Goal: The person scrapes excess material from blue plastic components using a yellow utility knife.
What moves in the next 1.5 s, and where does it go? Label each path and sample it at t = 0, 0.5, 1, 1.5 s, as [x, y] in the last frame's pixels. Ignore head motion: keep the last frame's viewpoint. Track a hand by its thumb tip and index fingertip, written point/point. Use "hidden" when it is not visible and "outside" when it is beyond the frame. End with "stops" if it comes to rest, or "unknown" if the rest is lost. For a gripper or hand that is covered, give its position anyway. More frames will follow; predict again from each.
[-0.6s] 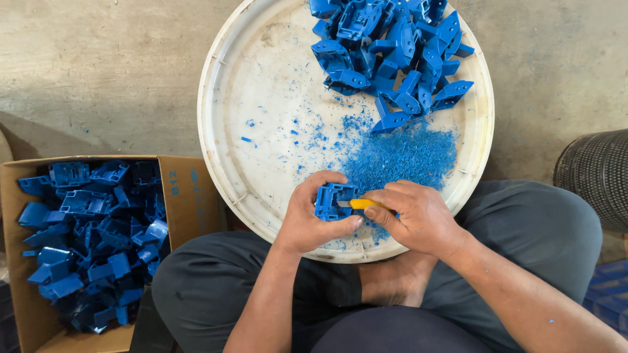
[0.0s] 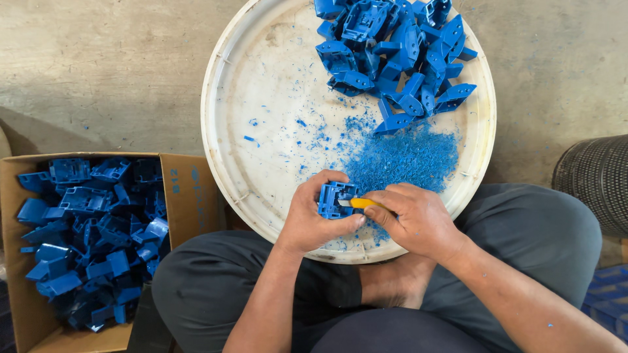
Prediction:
left hand: [362, 222]/[349, 187] [364, 213]/[347, 184] [350, 207]/[343, 181] [351, 209]/[346, 183]

